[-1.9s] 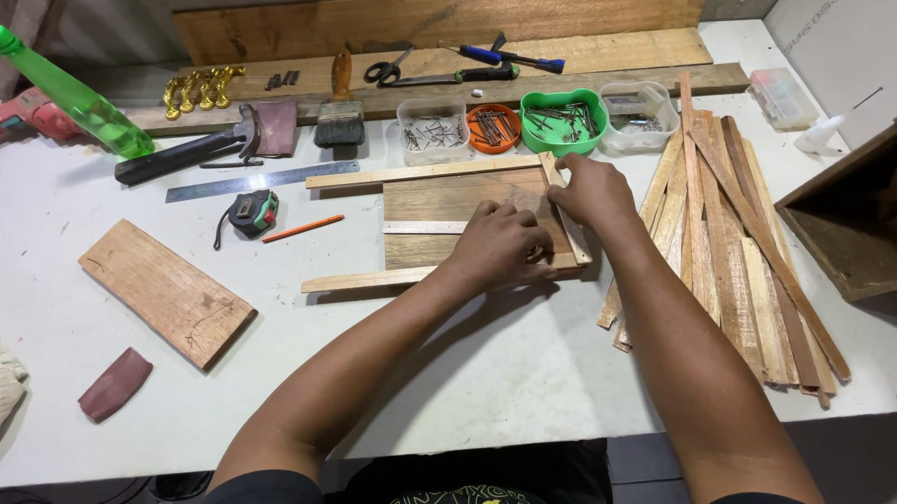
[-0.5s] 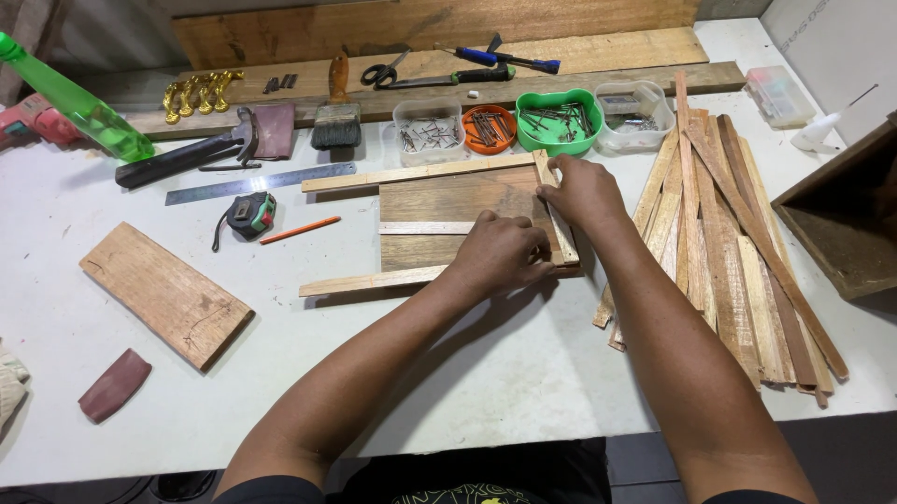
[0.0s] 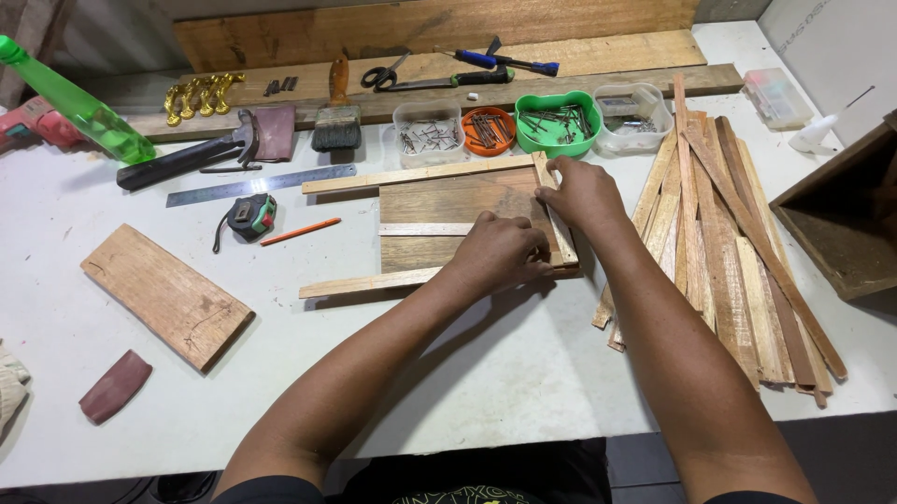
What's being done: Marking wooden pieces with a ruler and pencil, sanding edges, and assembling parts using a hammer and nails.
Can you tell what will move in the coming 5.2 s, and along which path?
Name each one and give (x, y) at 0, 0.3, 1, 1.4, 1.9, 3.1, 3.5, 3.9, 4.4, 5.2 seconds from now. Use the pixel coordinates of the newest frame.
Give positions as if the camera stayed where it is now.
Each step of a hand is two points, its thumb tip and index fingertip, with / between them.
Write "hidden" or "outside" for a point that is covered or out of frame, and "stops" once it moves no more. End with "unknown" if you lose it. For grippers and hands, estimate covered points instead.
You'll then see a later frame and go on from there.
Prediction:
small metal nail: hidden hidden hidden hidden hidden hidden (457, 105) (539, 175) (561, 244) (561, 247)
left hand: (547, 275)/(536, 258) (547, 275)/(540, 259) (542, 256)/(533, 237) (479, 155)/(477, 147) (418, 110)/(417, 113) (424, 132)/(409, 122) (455, 125)/(451, 116) (545, 187)/(538, 172) (551, 259)/(552, 236) (551, 261)/(552, 241)
right hand: (538, 193)/(554, 168) (539, 195)/(554, 169) (532, 188)/(548, 162) (495, 146)/(503, 130) (449, 114)/(447, 107) (436, 126)/(439, 112) (467, 121)/(470, 112) (553, 183)/(557, 179) (570, 241)/(573, 236) (569, 252)/(572, 246)

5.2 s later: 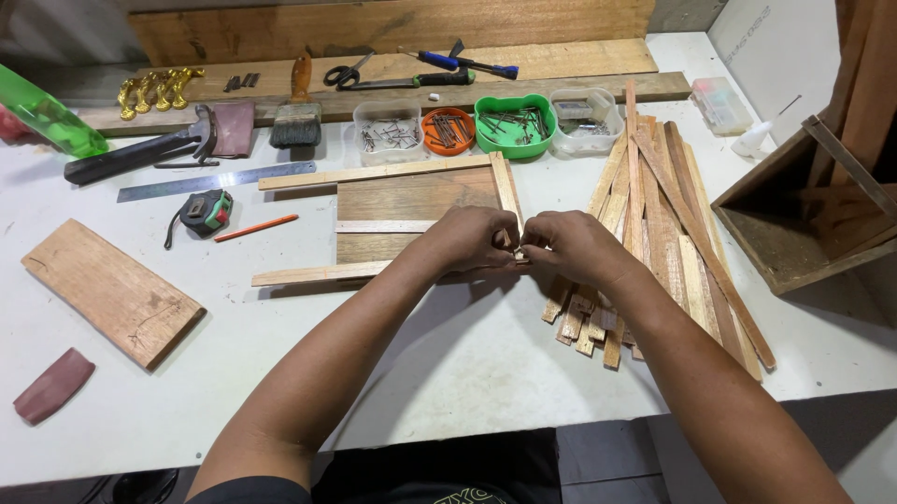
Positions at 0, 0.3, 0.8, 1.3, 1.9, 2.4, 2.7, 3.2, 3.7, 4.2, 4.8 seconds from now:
claw hammer with black handle: (147, 151) (147, 151) (147, 151) (147, 151) (147, 151) (147, 151) (147, 151) (147, 151) (156, 148) (151, 148) (266, 155)
left hand: (508, 261)/(510, 241) (508, 262)/(512, 241) (511, 264)/(513, 242) (509, 264)/(511, 242) (495, 250)/(494, 225) (379, 253)/(373, 233) (277, 255)/(275, 231) (125, 184)/(114, 165) (105, 148)/(91, 122) (104, 155)/(93, 136) (239, 163)/(231, 147)
right hand: (525, 253)/(529, 246) (527, 251)/(533, 245) (528, 249)/(534, 246) (533, 242)/(531, 236) (501, 226)/(510, 220) (381, 239)/(389, 228) (281, 240)/(283, 227) (121, 180)/(114, 161) (119, 143)/(105, 121) (123, 142)/(110, 124) (232, 124)/(221, 81)

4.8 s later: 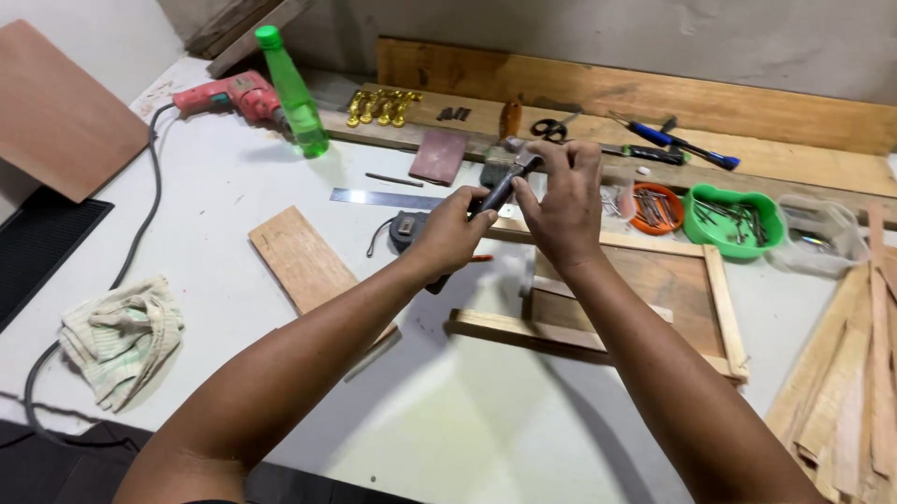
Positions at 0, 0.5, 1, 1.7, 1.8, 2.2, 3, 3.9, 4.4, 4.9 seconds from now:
claw hammer with black handle: (491, 203) (697, 248) (811, 310) (835, 358) (838, 360) (841, 362) (853, 359) (851, 356) (846, 355) (841, 361)
left hand: (497, 215)/(488, 196) (722, 275)/(700, 244) (748, 372)/(743, 343) (751, 381)/(737, 369) (753, 380)/(740, 366) (756, 377)/(739, 361) (753, 374)/(734, 362) (754, 373)/(742, 362) (755, 372)/(743, 362) (749, 375)/(733, 362)
right hand: (518, 184)/(534, 147) (736, 200)/(721, 216) (804, 302)/(802, 298) (814, 360)/(823, 351) (816, 360)/(826, 354) (816, 364)/(828, 359) (831, 363)/(837, 354) (836, 360)/(842, 356) (827, 358)/(829, 361) (816, 371)/(830, 371)

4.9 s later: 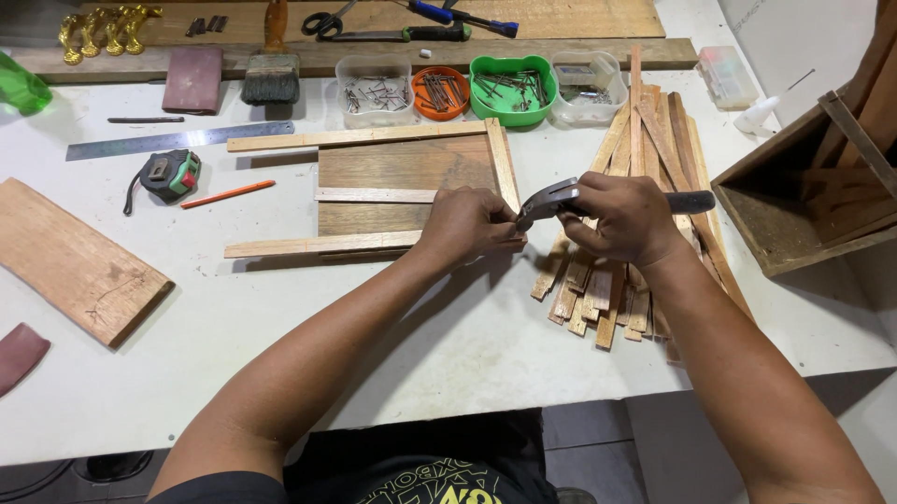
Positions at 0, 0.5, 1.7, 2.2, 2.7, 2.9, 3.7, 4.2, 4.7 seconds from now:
claw hammer with black handle: (608, 202) (608, 202) (606, 192) (531, 164) (357, 181) (278, 207) (152, 229) (152, 233) (134, 222)
left hand: (522, 236)/(511, 228) (520, 234)/(511, 227) (522, 232)/(514, 225) (492, 188)/(481, 149) (259, 182)/(249, 157) (138, 196)/(134, 178) (23, 212)/(21, 204) (36, 218)/(24, 206) (236, 211)/(230, 190)
right hand: (567, 216)/(578, 213) (567, 218)/(574, 208) (564, 198)/(576, 192) (515, 168)/(523, 151) (315, 201)/(319, 163) (200, 220)/(211, 186) (67, 236)/(87, 216) (66, 233)/(87, 211) (262, 211)/(264, 191)

